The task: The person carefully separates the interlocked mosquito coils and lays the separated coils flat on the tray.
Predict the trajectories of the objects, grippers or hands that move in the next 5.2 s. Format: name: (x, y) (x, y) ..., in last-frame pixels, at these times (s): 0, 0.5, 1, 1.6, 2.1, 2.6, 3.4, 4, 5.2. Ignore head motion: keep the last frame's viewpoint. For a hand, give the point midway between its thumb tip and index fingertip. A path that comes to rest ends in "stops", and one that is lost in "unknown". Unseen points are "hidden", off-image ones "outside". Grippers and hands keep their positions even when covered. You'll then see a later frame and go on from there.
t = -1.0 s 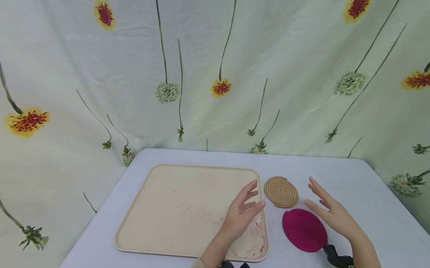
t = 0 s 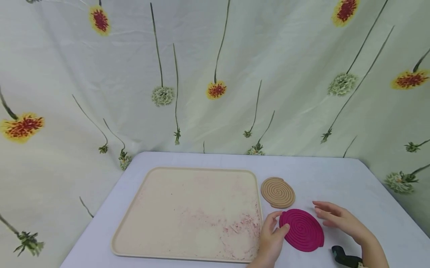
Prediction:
magenta spiral mosquito coil: (301, 229) (302, 229) (302, 228) (300, 223) (269, 209) (244, 194) (237, 187) (238, 189) (240, 193)
magenta spiral mosquito coil: (302, 231) (303, 231) (303, 229) (301, 224) (271, 210) (245, 194) (240, 188) (242, 191) (246, 193)
left hand: (278, 216) (281, 219) (282, 222) (277, 213) (251, 201) (226, 186) (229, 188) stops
right hand: (305, 206) (304, 209) (304, 216) (302, 211) (276, 197) (245, 193) (235, 188) (236, 190) (241, 187)

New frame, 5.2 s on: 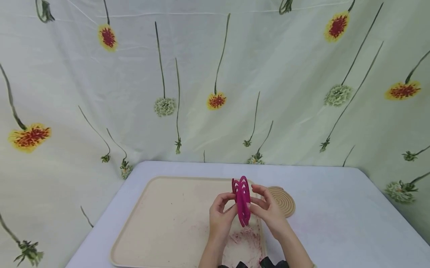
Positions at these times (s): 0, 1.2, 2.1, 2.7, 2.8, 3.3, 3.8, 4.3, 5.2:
magenta spiral mosquito coil: (239, 200) (241, 209) (236, 220) (241, 205) (241, 203) (239, 201) (235, 216) (235, 196) (239, 234)
magenta spiral mosquito coil: (245, 201) (253, 205) (256, 221) (254, 204) (253, 202) (253, 200) (261, 217) (256, 196) (258, 228)
left hand: (229, 197) (223, 203) (225, 213) (225, 196) (225, 195) (223, 194) (223, 206) (219, 191) (226, 225)
right hand: (241, 194) (257, 199) (250, 217) (248, 200) (249, 199) (248, 198) (251, 211) (250, 193) (253, 224)

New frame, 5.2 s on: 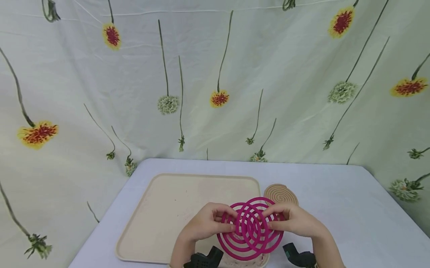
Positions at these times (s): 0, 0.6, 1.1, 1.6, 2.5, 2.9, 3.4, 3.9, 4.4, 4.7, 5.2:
magenta spiral mosquito coil: (242, 231) (242, 208) (239, 189) (242, 222) (243, 205) (242, 204) (239, 190) (242, 224) (242, 198) (238, 190) (239, 227)
magenta spiral mosquito coil: (261, 225) (253, 204) (255, 186) (255, 216) (254, 200) (255, 199) (258, 187) (259, 227) (258, 202) (254, 196) (254, 233)
left hand: (229, 222) (226, 200) (223, 187) (226, 215) (228, 196) (227, 195) (224, 189) (227, 213) (226, 193) (221, 190) (226, 213)
right hand: (256, 221) (250, 200) (250, 187) (251, 210) (251, 194) (253, 193) (253, 186) (254, 222) (253, 195) (250, 190) (247, 216)

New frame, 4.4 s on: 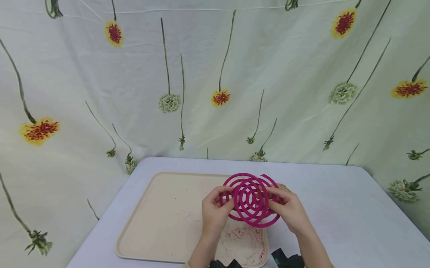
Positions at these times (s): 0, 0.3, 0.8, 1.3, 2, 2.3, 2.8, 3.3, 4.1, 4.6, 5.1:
magenta spiral mosquito coil: (243, 197) (239, 189) (239, 225) (245, 204) (241, 196) (238, 213) (237, 198) (238, 189) (240, 213) (236, 190) (239, 209)
magenta spiral mosquito coil: (259, 201) (255, 195) (254, 232) (258, 210) (259, 200) (255, 215) (253, 203) (252, 192) (257, 217) (259, 189) (258, 221)
left hand: (227, 192) (222, 189) (227, 212) (229, 190) (224, 194) (224, 208) (223, 194) (221, 188) (227, 203) (220, 186) (224, 197)
right hand: (253, 194) (251, 189) (248, 214) (254, 193) (258, 187) (251, 205) (251, 194) (253, 186) (250, 204) (258, 182) (257, 208)

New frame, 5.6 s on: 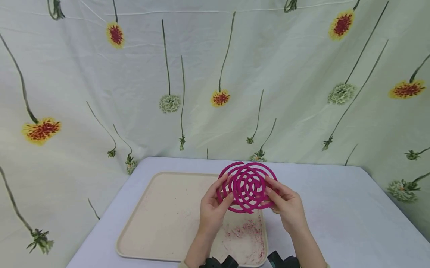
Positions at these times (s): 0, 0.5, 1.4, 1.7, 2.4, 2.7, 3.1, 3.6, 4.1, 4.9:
magenta spiral mosquito coil: (239, 188) (239, 194) (235, 185) (238, 187) (236, 196) (238, 183) (247, 216) (245, 189) (245, 197) (233, 179)
magenta spiral mosquito coil: (255, 187) (262, 196) (260, 188) (260, 190) (258, 195) (259, 181) (263, 202) (268, 179) (268, 181) (266, 174)
left hand: (222, 185) (222, 188) (220, 189) (222, 190) (218, 190) (219, 190) (226, 200) (226, 191) (224, 192) (222, 190)
right hand: (259, 183) (262, 188) (263, 189) (261, 191) (257, 194) (256, 186) (261, 202) (266, 185) (267, 185) (263, 184)

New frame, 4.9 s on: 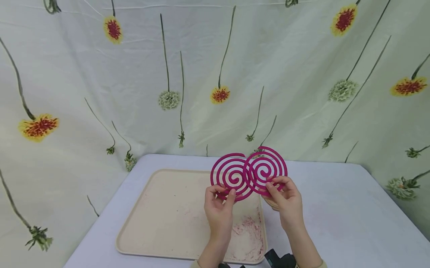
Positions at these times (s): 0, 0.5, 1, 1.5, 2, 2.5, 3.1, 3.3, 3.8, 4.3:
magenta spiral mosquito coil: (232, 176) (230, 176) (226, 178) (217, 178) (217, 181) (208, 180) (206, 190) stops
magenta spiral mosquito coil: (266, 172) (267, 176) (264, 178) (255, 180) (251, 195) (246, 192) (247, 199) (247, 200) (240, 196) (240, 196)
left hand: (221, 188) (215, 184) (210, 183) (201, 183) (200, 184) (188, 182) (187, 191) (186, 194) (186, 197) (226, 192)
right hand: (263, 182) (272, 175) (273, 178) (261, 183) (253, 191) (255, 190) (254, 194) (254, 197) (247, 199) (265, 190)

